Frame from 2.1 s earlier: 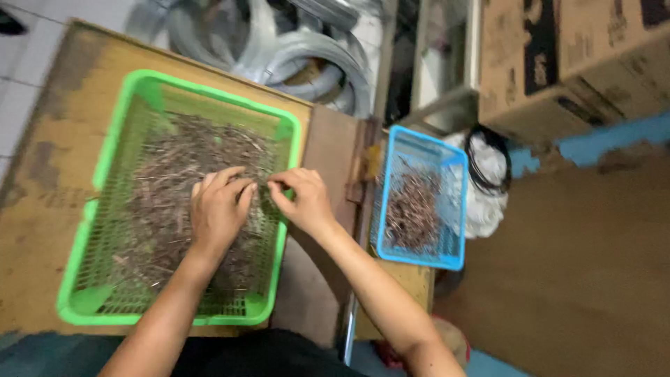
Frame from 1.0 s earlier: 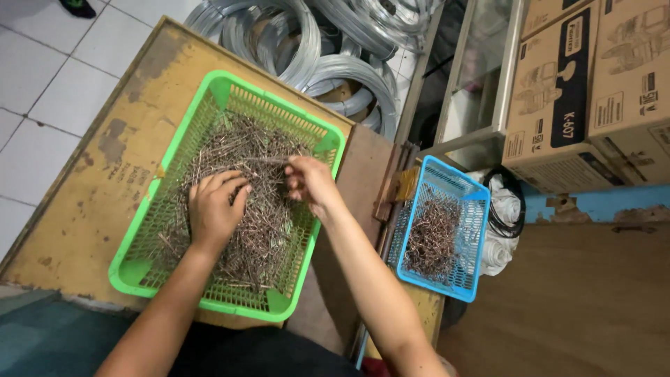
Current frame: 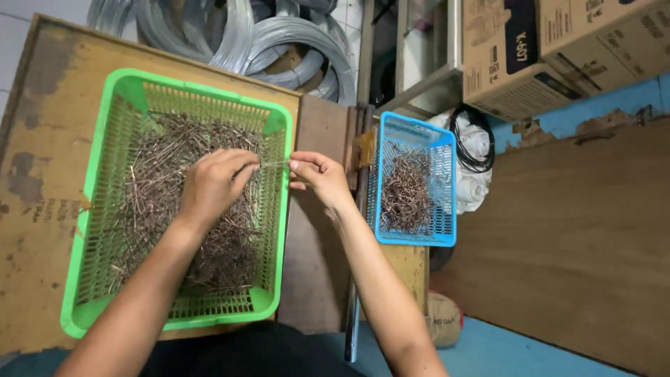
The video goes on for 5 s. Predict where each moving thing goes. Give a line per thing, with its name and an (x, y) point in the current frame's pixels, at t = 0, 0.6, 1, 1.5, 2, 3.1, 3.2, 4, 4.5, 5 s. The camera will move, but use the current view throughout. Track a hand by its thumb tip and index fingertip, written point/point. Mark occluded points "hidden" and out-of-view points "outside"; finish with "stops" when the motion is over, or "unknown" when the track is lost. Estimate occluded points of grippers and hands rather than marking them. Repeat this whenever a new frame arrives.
steel lever of the bending tool: (360, 209) (360, 209) (360, 209) (358, 227) (380, 231) (372, 227) (369, 226) (366, 224) (368, 218) (362, 220)
copper wire pin: (274, 163) (299, 166) (350, 162) (346, 157) (346, 158) (362, 162) stops
left hand: (253, 168)/(259, 162) (279, 165)/(282, 161) (334, 159)/(333, 156) (331, 156)/(330, 153) (331, 157)/(330, 153) (350, 162)/(352, 161) (349, 162)/(352, 161) (354, 161)/(357, 162) stops
right hand: (292, 164)/(294, 157) (321, 166)/(320, 163) (355, 229)/(366, 231) (353, 249)/(363, 255) (379, 245)/(385, 249) (366, 248)/(373, 250) (362, 250)/(369, 251) (371, 239)/(346, 253) (373, 230)/(357, 267) (365, 236)/(349, 271)

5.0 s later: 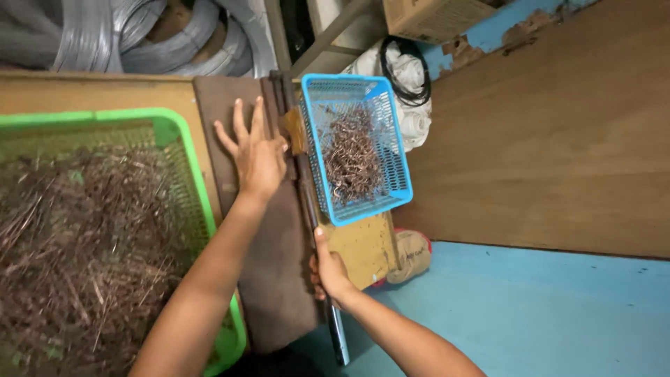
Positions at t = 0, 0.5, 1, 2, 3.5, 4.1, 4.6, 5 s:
steel lever of the bending tool: (311, 213) (307, 204) (308, 207) (310, 212) (326, 225) (332, 224) (325, 221) (308, 217)
copper wire pin: (293, 146) (289, 144) (292, 146) (292, 146) (290, 152) (293, 158) (295, 184) (285, 175)
left hand: (284, 151)/(287, 145) (282, 144)/(285, 145) (284, 148)/(287, 144) (283, 150)/(285, 144) (282, 154)/(281, 150) (285, 160)/(285, 157) (281, 187)/(281, 184) (272, 180)/(269, 176)
right hand: (319, 230)/(313, 271) (312, 228)/(308, 268) (316, 228)/(312, 269) (313, 230)/(309, 272) (327, 242)/(338, 244) (331, 238)/(342, 241) (326, 240)/(336, 242) (309, 243)/(319, 244)

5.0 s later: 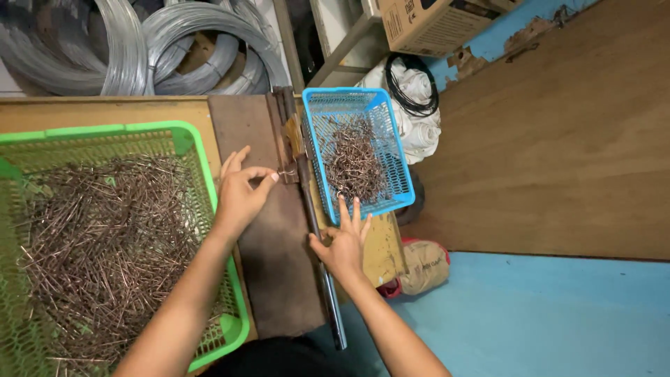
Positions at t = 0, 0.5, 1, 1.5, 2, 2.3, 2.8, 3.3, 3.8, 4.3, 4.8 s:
copper wire pin: (287, 174) (305, 197) (367, 175) (366, 166) hidden hidden hidden hidden hidden hidden hidden
left hand: (274, 179)/(273, 175) (295, 197)/(296, 194) (333, 186)/(331, 179) (362, 166)/(359, 169) (362, 173)/(361, 171) (316, 196)/(315, 197) (135, 260)/(119, 248) (128, 264)/(114, 251) (108, 254)/(87, 237) (114, 234)/(111, 226) (103, 239)/(104, 231)
right hand: (312, 238)/(321, 239) (316, 197)/(319, 190) (372, 178)/(370, 175) (372, 167)/(377, 169) (382, 165)/(385, 166) (338, 169)/(336, 179) (146, 238)/(143, 227) (118, 210)/(121, 202) (131, 183)/(127, 179) (121, 205)/(113, 197) (136, 223)/(136, 222)

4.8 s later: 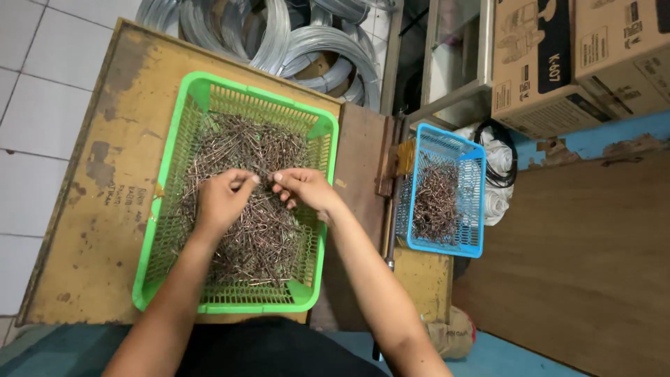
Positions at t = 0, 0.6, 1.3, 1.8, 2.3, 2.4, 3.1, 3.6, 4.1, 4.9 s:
steel lever of the bending tool: (390, 232) (390, 232) (390, 232) (390, 232) (392, 230) (392, 230) (410, 231) (407, 232) (401, 229) (396, 235)
copper wire pin: (266, 178) (280, 174) (354, 176) (391, 179) (393, 175) (390, 175) (383, 168) (389, 170) (404, 171) (408, 174)
left hand: (253, 178)/(253, 172) (267, 177)/(271, 169) (341, 177)/(344, 171) (374, 177)/(377, 175) (380, 171)/(382, 170) (375, 173)/(378, 171) (368, 168)/(367, 164) (377, 169)/(376, 167) (392, 170)/(391, 168) (395, 172)/(396, 169)
right hand: (277, 176)/(273, 176) (290, 167)/(289, 170) (367, 171)/(360, 177) (412, 195)/(412, 193) (391, 250)/(396, 260) (390, 252)/(396, 262) (414, 253)/(420, 257) (409, 255)/(413, 259) (401, 255)/(408, 258) (395, 254)/(395, 256)

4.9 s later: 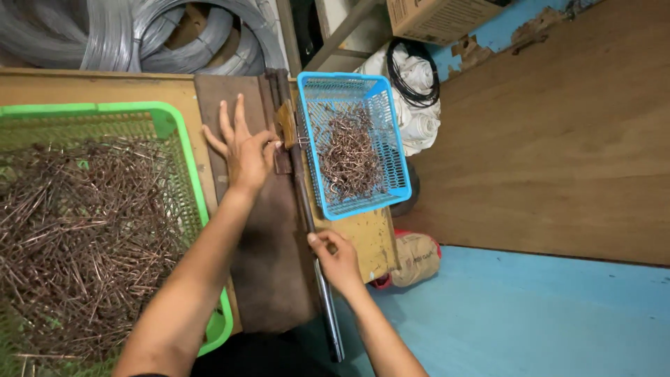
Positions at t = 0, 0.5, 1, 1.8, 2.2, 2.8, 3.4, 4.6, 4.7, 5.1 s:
copper wire pin: (293, 141) (292, 139) (292, 137) (284, 138) (284, 139) (284, 140) (284, 141) (288, 162) (289, 171) (277, 182)
left hand: (278, 144)/(277, 141) (276, 142)/(276, 138) (279, 141)/(280, 140) (278, 143)/(281, 138) (278, 138)/(280, 138) (278, 141)/(280, 138) (278, 142)/(276, 138) (282, 162)/(281, 160) (281, 171)/(280, 168) (265, 186)/(264, 181)
right hand: (307, 237)/(309, 238) (313, 214)/(307, 257) (310, 216)/(306, 255) (307, 219)/(302, 259) (307, 218)/(302, 257) (307, 218)/(304, 257) (301, 224)/(310, 234) (314, 226)/(324, 227) (316, 226)/(325, 227) (300, 231)/(308, 228)

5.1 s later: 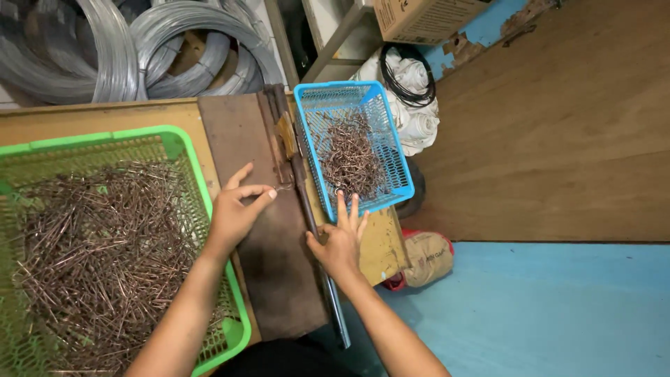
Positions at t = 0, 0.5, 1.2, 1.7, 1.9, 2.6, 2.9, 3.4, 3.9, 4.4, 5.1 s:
copper wire pin: (284, 190) (322, 199) (365, 163) (364, 157) hidden hidden hidden hidden hidden hidden hidden
copper wire pin: hidden hidden hidden hidden hidden hidden hidden (113, 250) (135, 237) (151, 225) (211, 190)
left hand: (273, 195)/(272, 190) (316, 199)/(315, 194) (358, 163)/(359, 161) (358, 153)/(358, 150) (360, 161)/(361, 158) (147, 248)/(136, 238) (123, 265)/(112, 256) (115, 262)/(100, 249) (123, 253)/(119, 244) (132, 245)/(129, 236) (190, 200)/(189, 195)
right hand: (309, 236)/(316, 233) (331, 205)/(338, 192) (374, 166)/(371, 169) (374, 154)/(367, 162) (377, 157)/(371, 162) (172, 226)/(176, 221) (128, 238)/(116, 235) (123, 248)/(115, 240) (149, 227)/(143, 215) (172, 209)/(169, 205) (255, 190)/(257, 181)

